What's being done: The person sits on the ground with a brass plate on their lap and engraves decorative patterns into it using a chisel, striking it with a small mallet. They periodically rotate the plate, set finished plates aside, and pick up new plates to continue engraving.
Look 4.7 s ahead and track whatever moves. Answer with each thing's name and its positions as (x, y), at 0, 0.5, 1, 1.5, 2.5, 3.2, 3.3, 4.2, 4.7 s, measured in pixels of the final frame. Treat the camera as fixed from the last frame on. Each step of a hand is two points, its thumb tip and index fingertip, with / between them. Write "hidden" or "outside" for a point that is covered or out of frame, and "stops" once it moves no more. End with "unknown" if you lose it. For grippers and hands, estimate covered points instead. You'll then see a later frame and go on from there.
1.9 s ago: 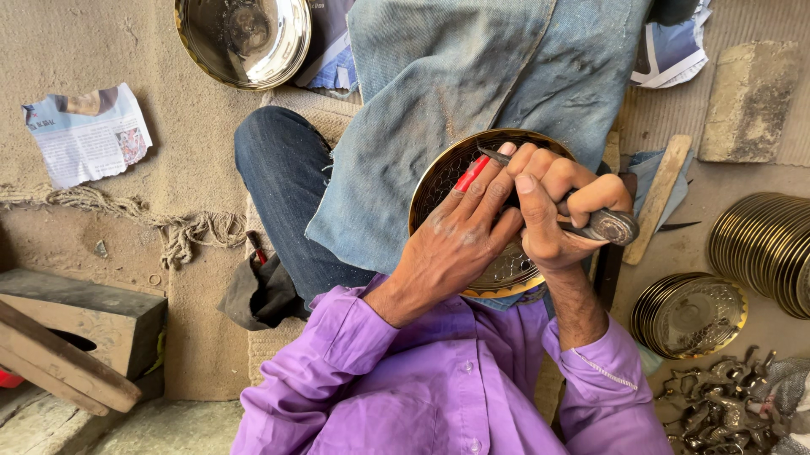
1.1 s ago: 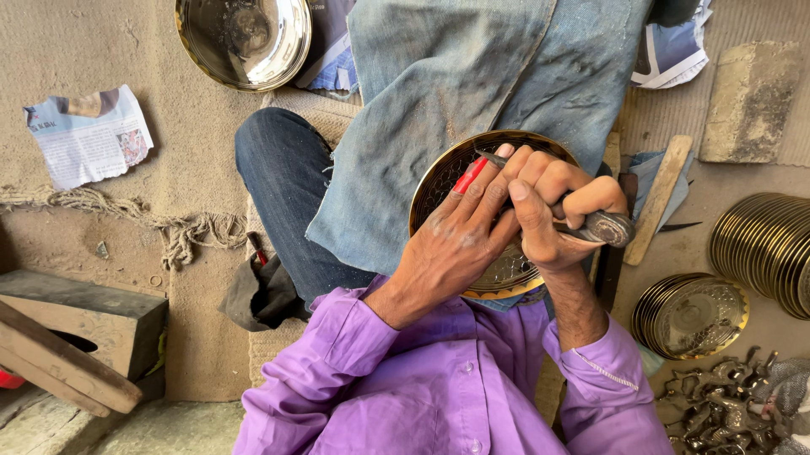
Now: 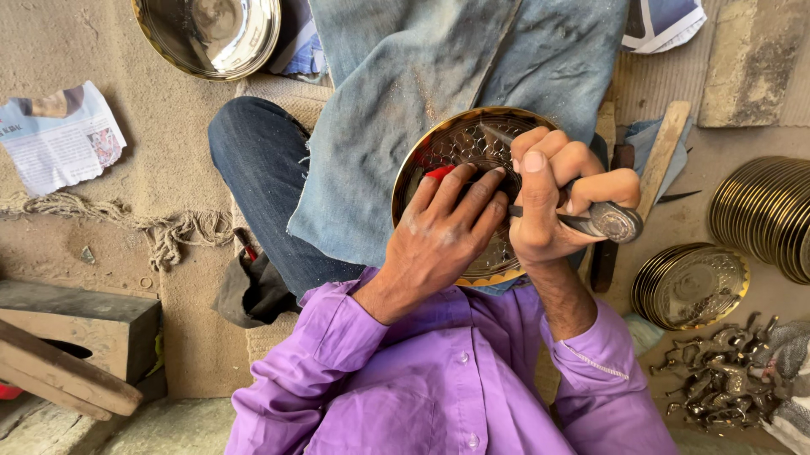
metal divider compass: (570, 202) (559, 210) (555, 191) (552, 189) (537, 190) (537, 208) (530, 214) (495, 176) (498, 163)
left hand: (487, 225)/(497, 192) (485, 227)/(497, 196) (484, 210)/(496, 190) (482, 212)/(492, 194) (486, 222)/(494, 190) (454, 203)/(457, 187) (414, 185)/(412, 173) (401, 175)/(400, 156) (400, 175)/(401, 159)
right hand: (538, 155)/(581, 184) (595, 248)/(558, 200) (584, 202)/(562, 186) (563, 186)/(557, 182) (543, 197)/(537, 185) (564, 232)/(539, 202) (551, 245)/(529, 211) (530, 194)/(463, 161) (504, 174)/(465, 146)

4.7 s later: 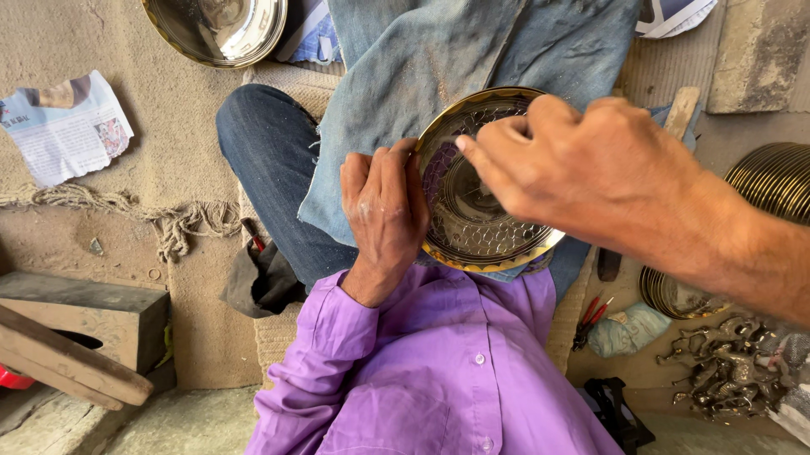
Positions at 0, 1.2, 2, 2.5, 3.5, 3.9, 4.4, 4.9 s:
metal divider compass: (513, 142) (644, 221) (680, 266) (702, 259) (742, 246) (628, 231) (553, 212) (547, 208)
brass plate with engraved pattern: (497, 179) (503, 178) (565, 215) hidden hidden hidden hidden hidden
left hand: (412, 157)/(413, 141) (404, 166)/(401, 151) (492, 182)/(500, 150) (172, 21)/(158, 24) (410, 177)/(398, 153) (435, 181)/(438, 158) (507, 249)/(502, 204) (507, 250)/(498, 208)
right hand: (518, 153)/(479, 124) (653, 228)/(639, 181) (642, 254)/(675, 227) unknown

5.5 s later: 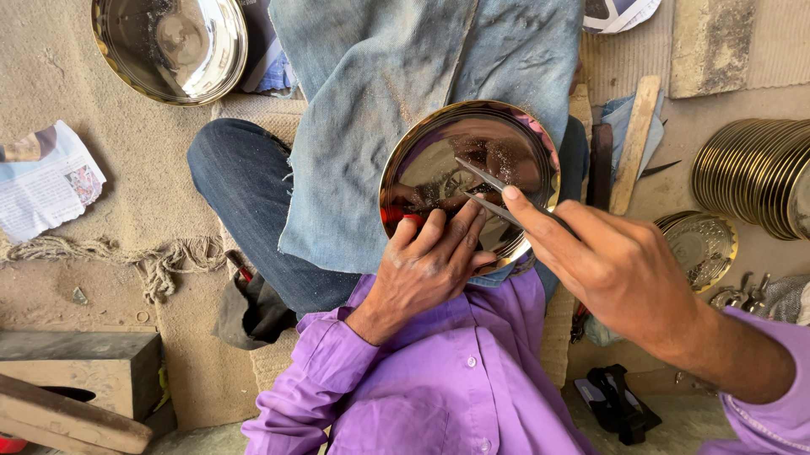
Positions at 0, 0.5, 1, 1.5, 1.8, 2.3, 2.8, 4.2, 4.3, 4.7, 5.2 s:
metal divider compass: (513, 206) (474, 151) (497, 165) (501, 164) (511, 170) (513, 174) (510, 173) (523, 179) (520, 180) (567, 205) (498, 228)
shiny brass plate: (470, 188) (470, 190) (464, 190) (467, 192) (464, 192) (462, 193) (467, 195) (471, 195) (468, 195) (331, 186) (103, 205)
left hand: (490, 252)/(477, 210) (387, 167)/(376, 145) (387, 202)/(379, 218) (413, 142)/(410, 132) (391, 219)/(373, 232) (386, 220)/(375, 234) (399, 167)/(390, 167) (389, 186)/(374, 205) (387, 217)/(377, 234) (262, 239)/(272, 233) (150, 212)/(157, 198)
right hand: (537, 240)/(508, 190) (495, 161)/(444, 136) (523, 189)/(488, 127) (546, 177)/(494, 127) (508, 221)/(512, 133) (507, 224)/(520, 135) (505, 225)/(517, 135) (497, 222)/(533, 141) (497, 222)/(532, 142) (529, 226)/(588, 150) (464, 241)/(509, 180)

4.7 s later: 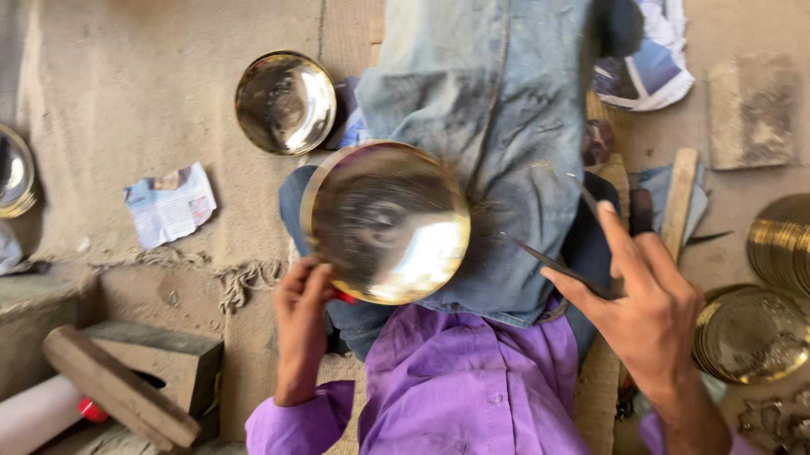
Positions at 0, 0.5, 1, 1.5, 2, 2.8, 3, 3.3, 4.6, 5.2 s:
metal divider compass: (585, 253) (527, 274) (551, 279) (571, 279) (601, 285) (550, 232) (547, 230) (549, 232) (542, 226) (514, 181)
shiny brass plate: (385, 224) (215, 229) stops
shiny brass plate: (285, 102) (285, 102) (286, 99) (244, 118) (501, 205) (504, 210) (504, 209) (504, 210) (504, 210) (494, 197)
left hand: (325, 265)/(333, 261) (242, 239)/(249, 229) (280, 127)/(278, 145) (212, 173)/(217, 179) (431, 193)/(412, 201) (516, 273)/(518, 236) (516, 273)/(517, 235) (518, 272)/(516, 233) (513, 271)/(514, 234) (434, 199)/(434, 172)
right hand: (552, 270)/(601, 207) (496, 283)/(539, 233) (521, 290)/(567, 243) (544, 297)/(591, 245) (570, 297)/(619, 242) (559, 264)/(543, 212) (558, 263)/(544, 212) (559, 263)/(544, 213) (567, 259)/(531, 208) (550, 191)/(492, 164)

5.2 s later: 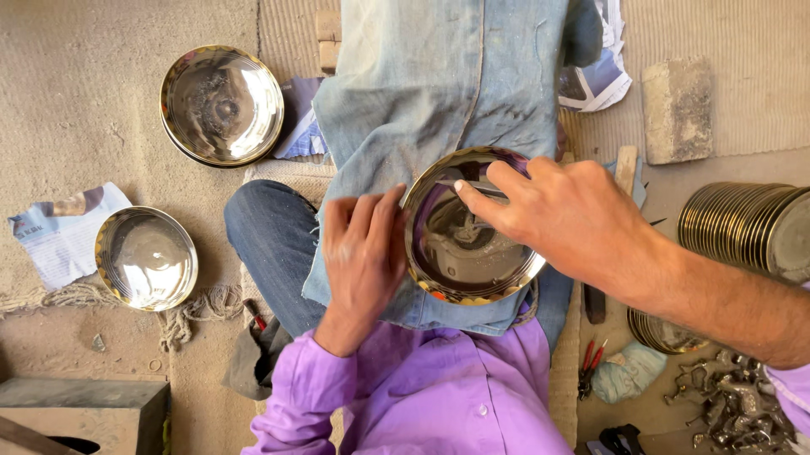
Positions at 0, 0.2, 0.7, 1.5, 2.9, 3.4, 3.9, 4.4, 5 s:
metal divider compass: (487, 196) (483, 194) (503, 206) (517, 210) (501, 213) (484, 207) (497, 217) (511, 222) (519, 223)
shiny brass plate: (478, 225) (477, 224) (472, 225) (471, 229) (464, 239) (464, 243) stops
left hand: (403, 217)/(402, 189) (418, 195)/(406, 195) (413, 265)/(400, 285) (409, 256)/(395, 267) (400, 250)/(391, 253) (426, 194)/(425, 174) (409, 240)/(396, 228) (407, 273)/(395, 284) (402, 249)/(391, 261)
right hand: (523, 205)/(464, 179) (511, 202)/(459, 175) (518, 239)/(496, 169) (516, 250)/(510, 170) (507, 253)/(497, 176) (511, 213)/(477, 182) (515, 238)/(491, 184) (506, 261)/(509, 186) (505, 264)/(516, 189)

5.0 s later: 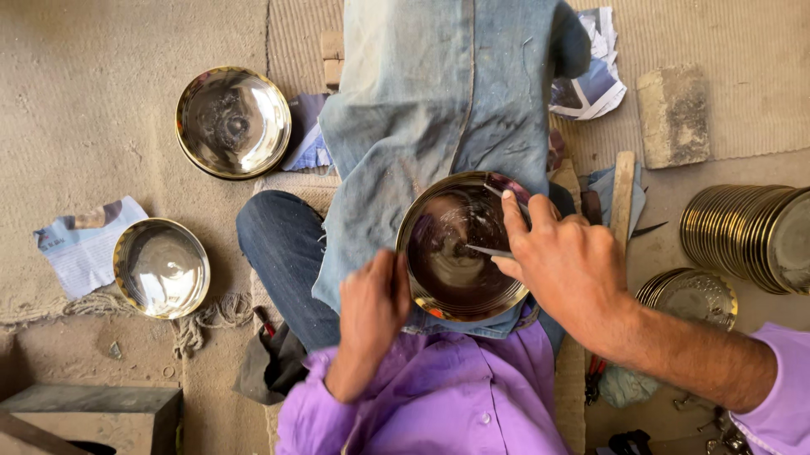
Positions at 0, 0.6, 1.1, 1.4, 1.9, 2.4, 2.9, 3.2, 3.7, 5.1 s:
metal divider compass: (516, 227) (514, 227) (549, 249) (503, 247) (495, 272) (496, 273) (502, 273) (554, 266) (579, 282) (512, 244)
shiny brass plate: (466, 246) (470, 250) (395, 242) (136, 264) (154, 265) stops
shiny brass plate: (233, 121) (233, 121) (233, 121) (233, 121) (233, 121) (228, 118) (197, 144) (219, 178) (477, 235) (474, 232)
left hand: (405, 255)/(395, 267) (407, 217)/(402, 212) (330, 281)/(340, 277) (188, 291)/(179, 281) (186, 276)/(187, 271) (218, 152)/(231, 185) (186, 177)/(195, 173) (185, 239)/(201, 236) (413, 197)/(405, 188) (494, 294)/(479, 252)
right hand: (505, 267)/(513, 194) (498, 265)/(515, 198) (514, 266)/(550, 201) (475, 264)/(515, 207) (462, 278)/(512, 229) (464, 280)/(515, 231) (470, 278)/(520, 230) (528, 286)/(572, 234) (557, 298)/(596, 240) (529, 278)/(508, 231)

